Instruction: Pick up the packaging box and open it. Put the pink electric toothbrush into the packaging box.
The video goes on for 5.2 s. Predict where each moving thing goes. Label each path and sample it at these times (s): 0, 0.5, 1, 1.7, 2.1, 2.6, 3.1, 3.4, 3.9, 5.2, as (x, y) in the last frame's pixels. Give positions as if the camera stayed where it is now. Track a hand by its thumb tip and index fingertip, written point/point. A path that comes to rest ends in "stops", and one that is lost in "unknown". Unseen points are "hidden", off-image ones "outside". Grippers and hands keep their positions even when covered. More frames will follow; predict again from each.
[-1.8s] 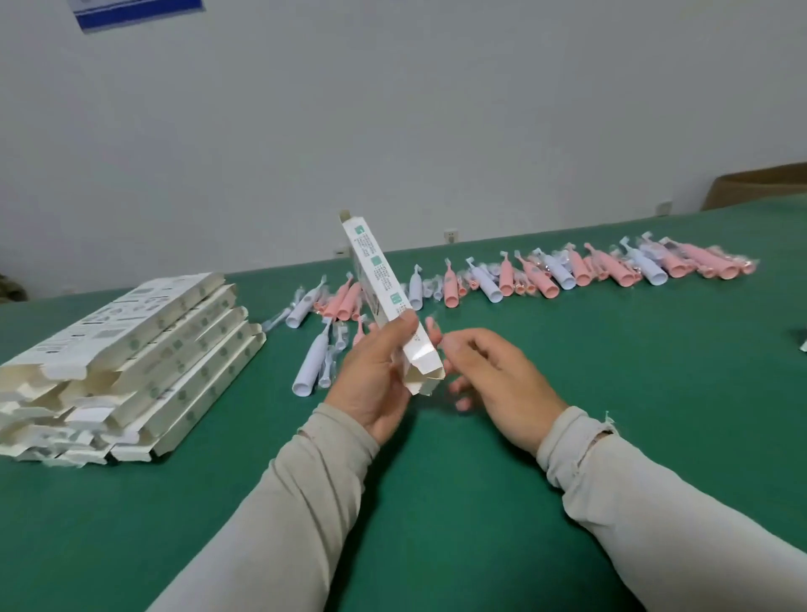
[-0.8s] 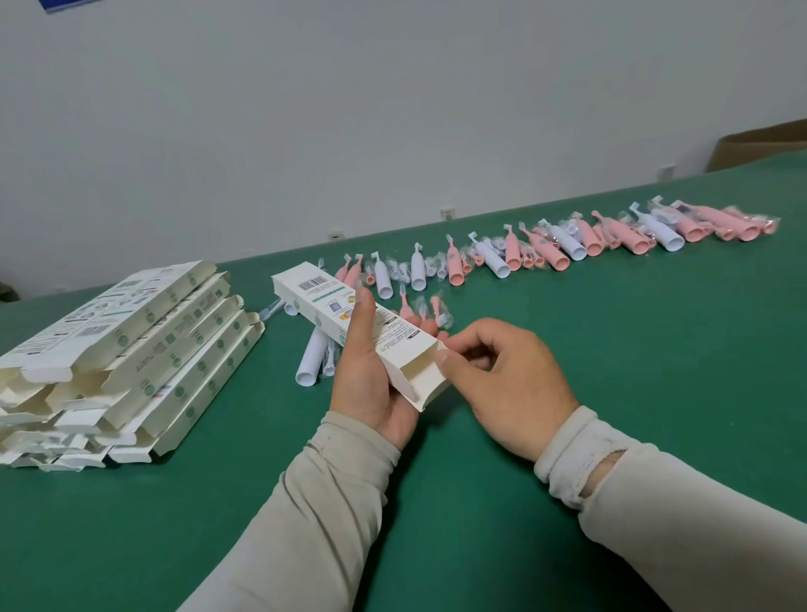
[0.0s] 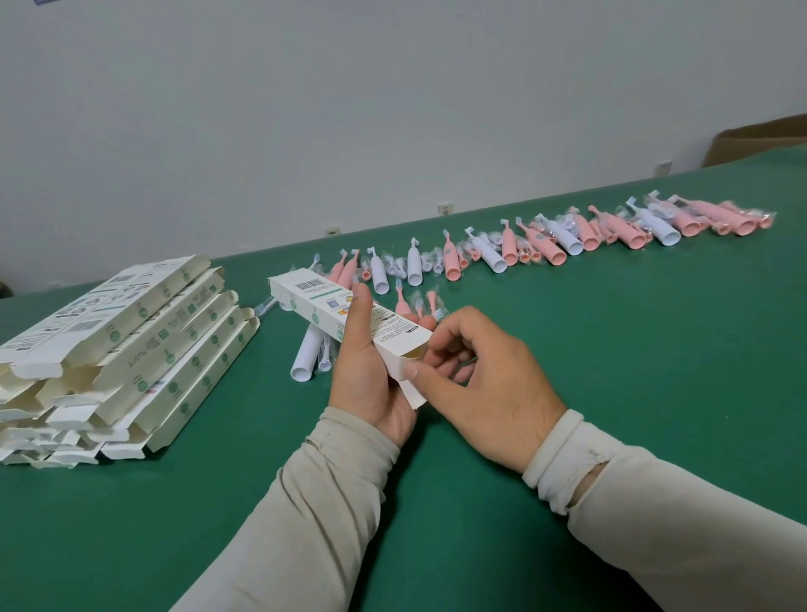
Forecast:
white Wisdent packaging box: (353, 323) (351, 325) (348, 329) (376, 301) (456, 302) (443, 310) (431, 304) (410, 311) (332, 267) (417, 316)
pink electric toothbrush: (405, 307) (405, 307) (405, 307) hidden hidden hidden hidden hidden (401, 330) (580, 269)
left hand: (371, 285)/(415, 295) (378, 286)/(423, 293) (381, 283)/(402, 284) (413, 281)/(435, 297) (413, 347)/(403, 302) (432, 346)/(392, 304) (424, 338)/(391, 296) (404, 351)/(387, 304) (326, 310)/(289, 283) (400, 351)/(370, 303)
right hand: (405, 367)/(433, 352) (416, 369)/(418, 361) (426, 352)/(423, 340) (446, 324)/(459, 328) (573, 226)/(525, 235) (529, 274)/(533, 256) (499, 308)/(488, 242) (476, 315)/(453, 260) (400, 302)/(418, 300) (572, 261)/(570, 261)

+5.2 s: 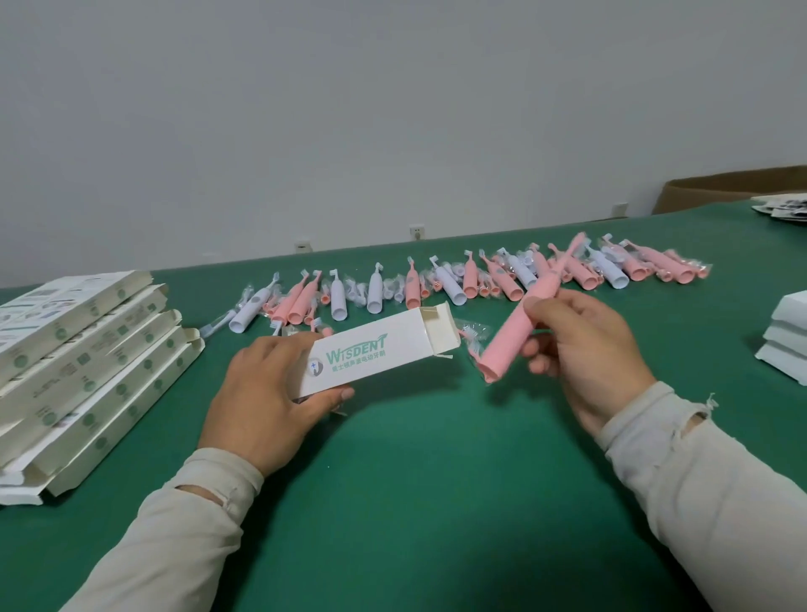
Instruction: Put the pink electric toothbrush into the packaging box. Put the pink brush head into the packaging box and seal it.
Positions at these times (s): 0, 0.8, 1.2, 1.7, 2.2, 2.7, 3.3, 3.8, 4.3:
white Wisdent packaging box: (368, 351) (363, 351) (372, 356) (379, 366) (368, 355) (375, 357) (387, 369) (386, 367) (368, 352)
pink electric toothbrush: (527, 318) (521, 318) (531, 306) (494, 342) (451, 340) (451, 351) (463, 360) hidden hidden
left hand: (347, 388)/(320, 335) (349, 388)/(320, 335) (352, 396)/(327, 337) (359, 399)/(336, 341) (350, 391)/(322, 338) (359, 395)/(330, 338) (363, 409)/(346, 347) (359, 405)/(341, 344) (333, 390)/(317, 337)
right hand: (523, 305)/(521, 305) (498, 316)/(503, 315) (510, 297)/(503, 303) (459, 343)/(459, 365) (487, 330)/(482, 316) (469, 351)/(454, 346) (461, 364)/(448, 352) (463, 366)/(462, 373) (495, 319)/(491, 334)

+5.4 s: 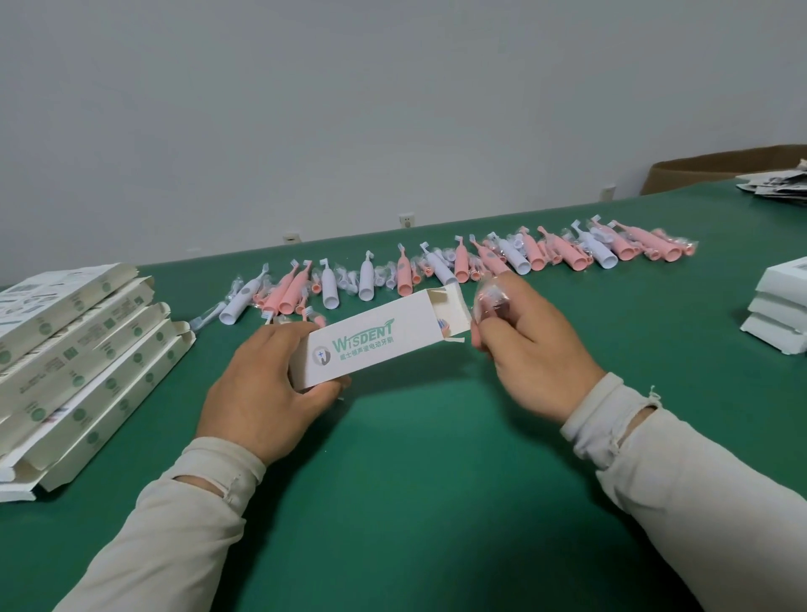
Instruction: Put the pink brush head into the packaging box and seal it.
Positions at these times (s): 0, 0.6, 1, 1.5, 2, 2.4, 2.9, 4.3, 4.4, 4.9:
white Wisdent packaging box: (369, 338) (378, 348) (379, 352) (379, 342) (380, 344) (380, 343) (381, 342) (385, 344) (384, 340) (377, 336)
wrapped pink brush head: (484, 313) (480, 339) (472, 349) (475, 339) (511, 308) (498, 332) (498, 327) (502, 336) (523, 291) (500, 287)
left hand: (340, 378)/(318, 328) (353, 386)/(331, 332) (353, 390)/(334, 334) (348, 383)/(330, 327) (347, 387)/(327, 327) (350, 390)/(330, 328) (352, 388)/(331, 328) (353, 388)/(334, 323) (351, 387)/(333, 323) (346, 378)/(321, 317)
right hand: (482, 324)/(477, 323) (473, 339)/(464, 347) (461, 351)/(455, 360) (472, 340)/(451, 343) (479, 327)/(462, 323) (460, 334)/(460, 343) (460, 334)/(478, 346) (468, 343)/(493, 365) (477, 309)/(475, 312) (494, 273)/(494, 301)

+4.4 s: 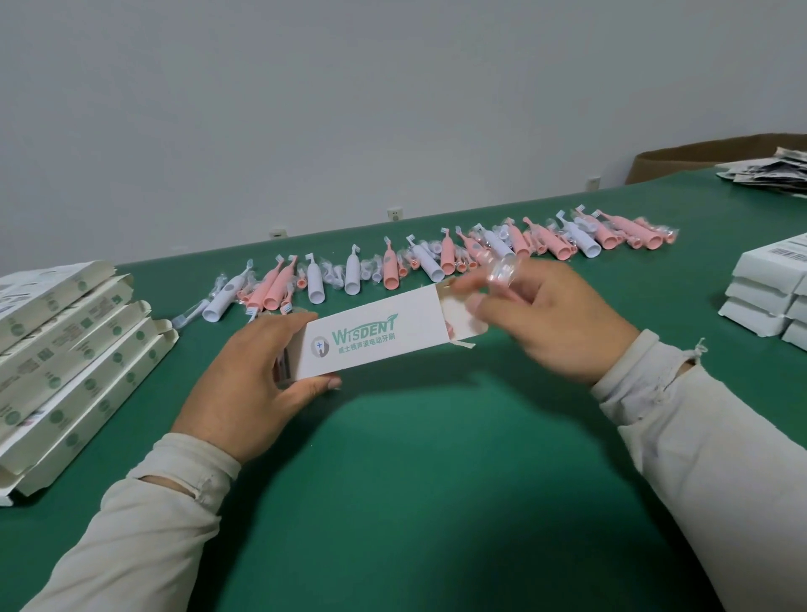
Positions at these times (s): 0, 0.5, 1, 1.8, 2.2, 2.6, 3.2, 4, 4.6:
white Wisdent packaging box: (368, 333) (362, 329) (359, 330) (371, 333) (377, 335) (360, 327) (332, 308) (343, 319) (359, 333)
wrapped pink brush head: (504, 280) (482, 276) (467, 313) (469, 290) (457, 301) hidden hidden hidden hidden
wrapped pink brush head: hidden hidden hidden hidden hidden hidden (445, 317) (458, 309) (448, 292)
left hand: (336, 381)/(316, 317) (330, 372)/(304, 311) (331, 373)/(303, 313) (339, 376)/(315, 317) (344, 379)/(321, 319) (327, 371)/(303, 315) (300, 355)/(270, 312) (309, 364)/(279, 313) (326, 372)/(300, 316)
right hand: (459, 299)/(457, 302) (475, 263)/(475, 290) (458, 294)/(458, 318) (477, 280)/(499, 265) (460, 291)/(458, 297) (480, 246)/(435, 288) (449, 327)/(468, 342) (478, 313)/(483, 324) (475, 275)/(475, 279)

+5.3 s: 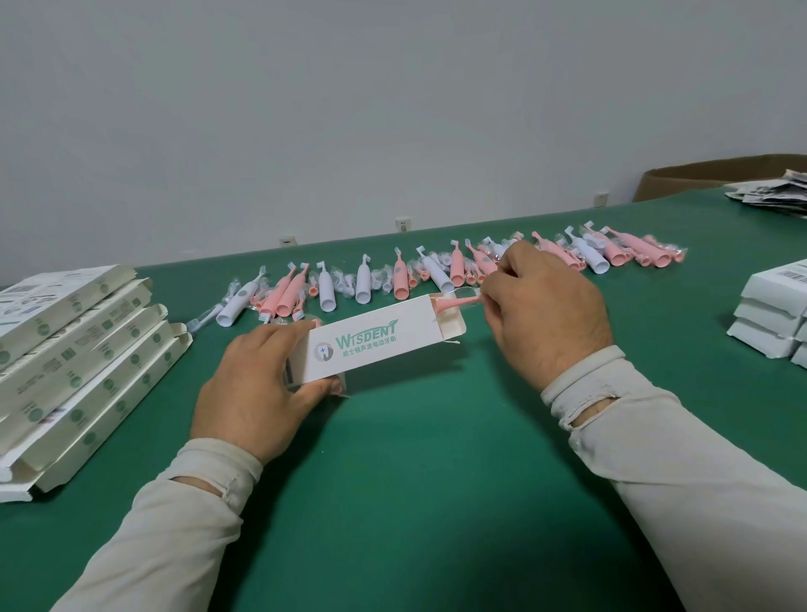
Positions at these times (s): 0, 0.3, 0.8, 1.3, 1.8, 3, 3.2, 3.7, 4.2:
white Wisdent packaging box: (368, 339) (376, 344) (374, 345) (377, 342) (377, 344) (443, 295) (530, 285) outside outside
left hand: (336, 377)/(310, 320) (342, 378)/(320, 320) (343, 380)/(321, 323) (347, 383)/(324, 325) (349, 386)/(329, 328) (426, 377)/(392, 307) (514, 390)/(481, 287) (491, 400)/(495, 373) (491, 400)/(498, 389)
right hand: (494, 293)/(496, 289) (464, 309)/(471, 310) (451, 347)/(444, 330) (460, 335)/(441, 287) (447, 318)/(438, 294) (431, 328)/(442, 316) (488, 331)/(486, 327) outside (781, 266)/(798, 262)

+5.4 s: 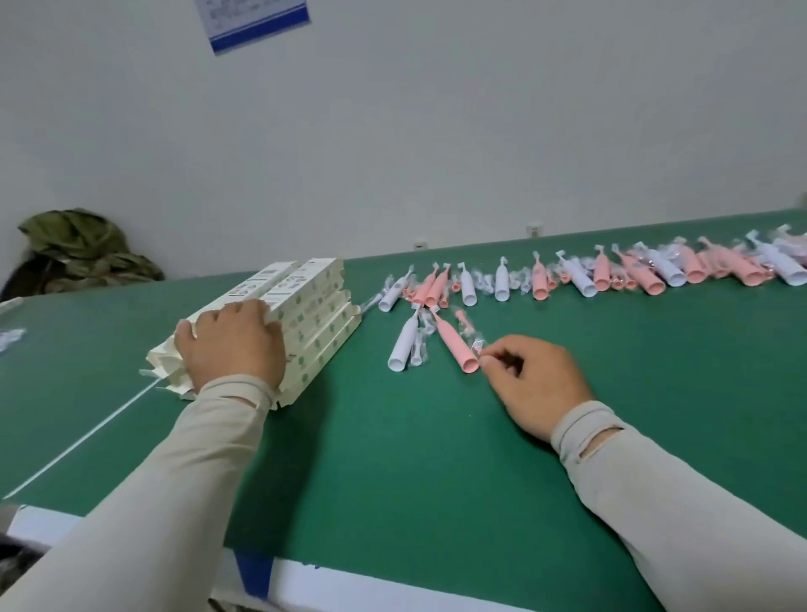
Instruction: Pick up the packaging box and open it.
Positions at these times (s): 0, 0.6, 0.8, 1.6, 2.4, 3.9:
white Wisdent packaging box: (280, 303) (534, 257) (542, 254) (427, 311) (432, 312) (490, 308)
left hand: (264, 319)/(262, 320) (490, 307)/(498, 310) (490, 302)/(519, 316) (427, 284)/(463, 293) (441, 287)/(463, 291) (474, 340)/(447, 313)
right hand: (482, 359)/(481, 368) (529, 307)/(519, 318) (544, 313)/(541, 333) (473, 348)/(494, 364) (478, 361)/(480, 343) (541, 305)/(530, 310)

